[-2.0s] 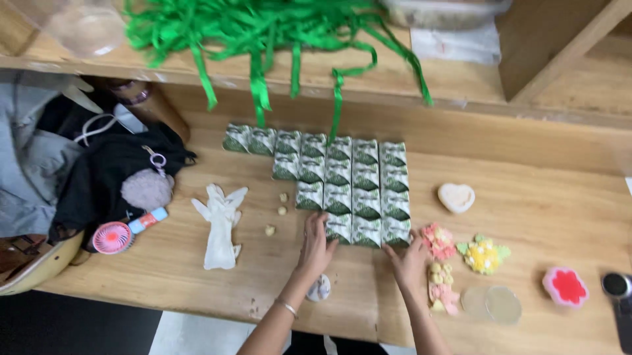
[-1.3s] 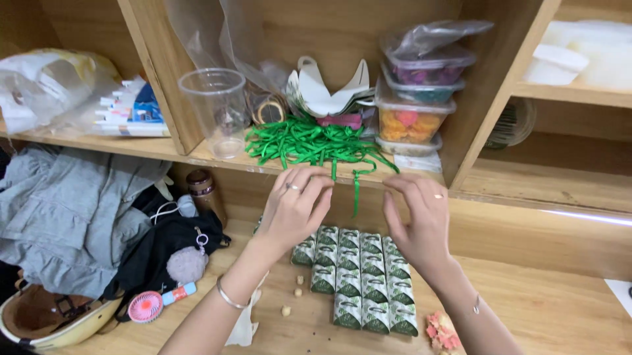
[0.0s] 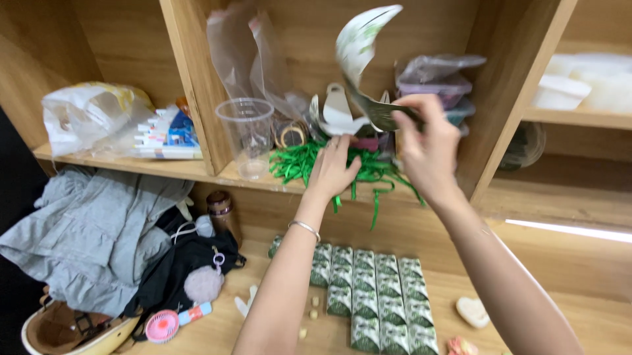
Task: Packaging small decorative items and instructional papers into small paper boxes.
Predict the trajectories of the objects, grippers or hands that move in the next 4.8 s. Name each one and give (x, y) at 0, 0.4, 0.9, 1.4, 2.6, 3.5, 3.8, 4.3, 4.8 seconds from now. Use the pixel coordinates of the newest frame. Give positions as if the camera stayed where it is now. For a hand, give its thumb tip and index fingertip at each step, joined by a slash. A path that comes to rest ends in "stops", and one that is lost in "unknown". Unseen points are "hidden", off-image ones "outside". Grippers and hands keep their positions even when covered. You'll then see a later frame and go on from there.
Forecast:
green and white foldable paper box: (363, 84) (403, 269) outside outside stops
printed translucent instruction pouch: hidden hidden hidden hidden hidden hidden (380, 146) (425, 247) outside
right hand: (398, 114)/(403, 106) (451, 320)/(446, 315) outside (396, 187)/(394, 182) (371, 160)/(372, 150) (379, 156)/(377, 148) (405, 147)/(405, 132) (469, 260)/(480, 243) outside

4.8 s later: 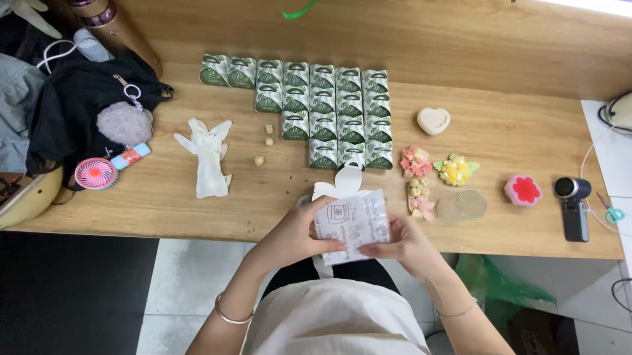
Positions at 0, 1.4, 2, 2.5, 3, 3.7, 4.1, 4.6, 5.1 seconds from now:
printed translucent instruction pouch: (352, 226) (326, 228) (321, 250) (251, 241) (251, 242) (258, 242) stops
round marbled wax disc: (304, 208) (304, 208) (304, 208) (304, 208) (284, 205) (313, 143) (332, 129) (338, 153) (344, 128)
left hand: (345, 247)/(345, 206) (313, 241)/(308, 208) (328, 264)/(323, 210) (259, 258)/(238, 210) (262, 256)/(241, 209) (267, 257)/(249, 209) stops
right hand: (368, 249)/(361, 225) (363, 226)/(365, 227) (335, 239)/(336, 242) (306, 209)/(299, 187) (299, 220)/(291, 191) (319, 160)/(326, 125) (371, 130)/(353, 101) (378, 159)/(352, 124) (381, 137)/(324, 123)

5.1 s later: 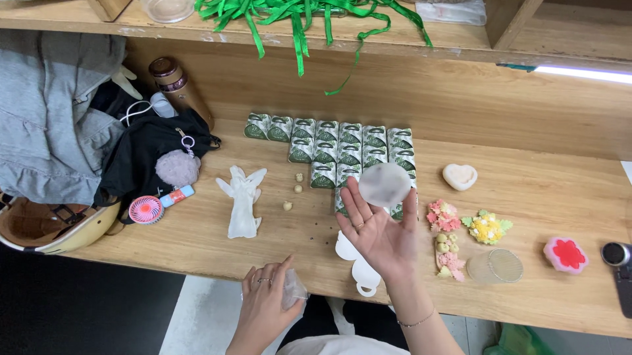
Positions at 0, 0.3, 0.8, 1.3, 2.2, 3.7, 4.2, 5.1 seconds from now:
printed translucent instruction pouch: (293, 288) (294, 288) (311, 243) (326, 245) (336, 254) (342, 259) (335, 267) (349, 270)
round marbled wax disc: (384, 184) (366, 194) (352, 223) (347, 228) (338, 252) hidden hidden (347, 282)
left hand: (301, 303)/(289, 254) (301, 300)/(290, 252) (333, 268)/(291, 205) (340, 269)/(310, 206) (348, 276)/(328, 216) (330, 251)/(331, 259) (333, 258)/(330, 256) (346, 270)/(350, 268)
right hand: (414, 192)/(362, 179) (396, 199)/(347, 188) (350, 247)/(356, 205) (351, 250)/(353, 207) (345, 255)/(342, 226) (345, 259)/(353, 241) (345, 275)/(349, 265) (359, 242)/(363, 230)

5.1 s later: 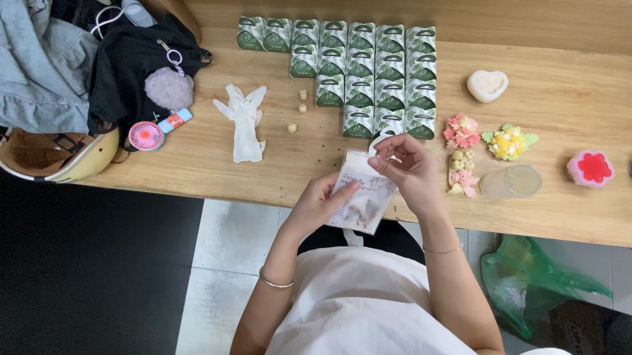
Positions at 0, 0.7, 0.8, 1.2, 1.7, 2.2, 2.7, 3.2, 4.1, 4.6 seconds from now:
green and white foldable paper box: (383, 141) (383, 141) (383, 141) (383, 141) (383, 141) (379, 132) (377, 147) (375, 154) (377, 146) (380, 150)
printed translucent instruction pouch: (361, 193) (353, 174) (356, 176) (360, 169) (379, 180) (386, 164) (382, 159) (379, 157) hidden hidden
round marbled wax disc: (359, 207) (358, 181) (363, 183) hidden hidden hidden hidden hidden hidden hidden
left hand: (358, 194)/(362, 191) (352, 192)/(331, 145) (360, 196)/(358, 163) (359, 186)/(355, 157) (378, 182)/(370, 175) (377, 191)/(369, 158) (365, 193)/(378, 173) (377, 180)/(371, 170) (359, 162)/(349, 143) (371, 167)/(368, 155)
right hand: (373, 163)/(379, 149) (375, 156)/(373, 156) (376, 156)/(374, 156) (380, 163)/(379, 167) (399, 171)/(393, 164) (391, 158)/(396, 150) (381, 153)/(394, 137) (393, 152)/(392, 150) (385, 163)/(386, 159) (384, 166)/(383, 162)

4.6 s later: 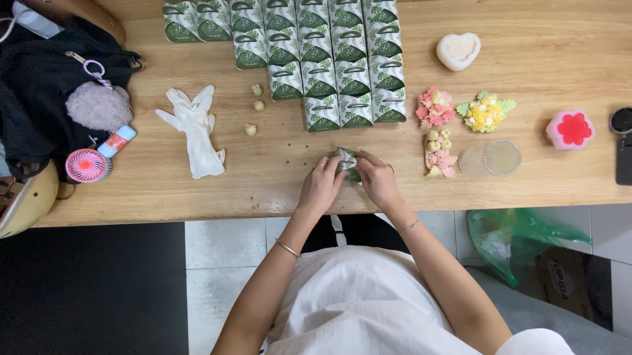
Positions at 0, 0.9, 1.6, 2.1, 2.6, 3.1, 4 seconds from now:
green and white foldable paper box: (348, 164) (352, 167) (351, 164) (336, 162) (337, 171) (351, 183) hidden
left hand: (344, 172)/(339, 157) (346, 165)/(341, 161) (346, 165)/(343, 158) (339, 165)/(330, 153) (325, 168)/(327, 165) (322, 173)/(323, 161) outside
right hand: (358, 167)/(356, 162) (365, 168)/(366, 159) (358, 169)/(363, 156) (342, 166)/(341, 160) (341, 166)/(342, 162) (360, 149)/(353, 140) unknown

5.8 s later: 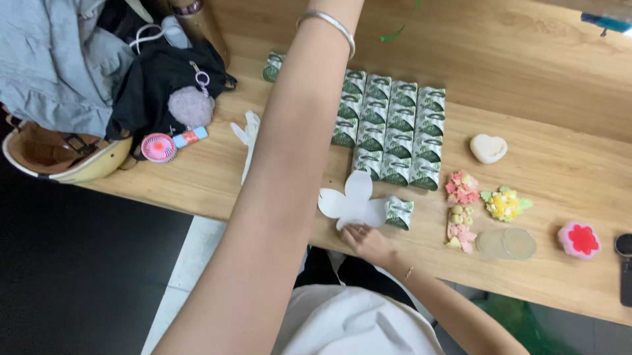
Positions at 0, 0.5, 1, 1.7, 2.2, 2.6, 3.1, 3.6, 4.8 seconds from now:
green and white foldable paper box: (355, 207) (351, 231) stops
right hand: (351, 238)/(346, 227) (389, 126)/(394, 106) outside outside outside outside outside outside (626, 14)/(619, 14)

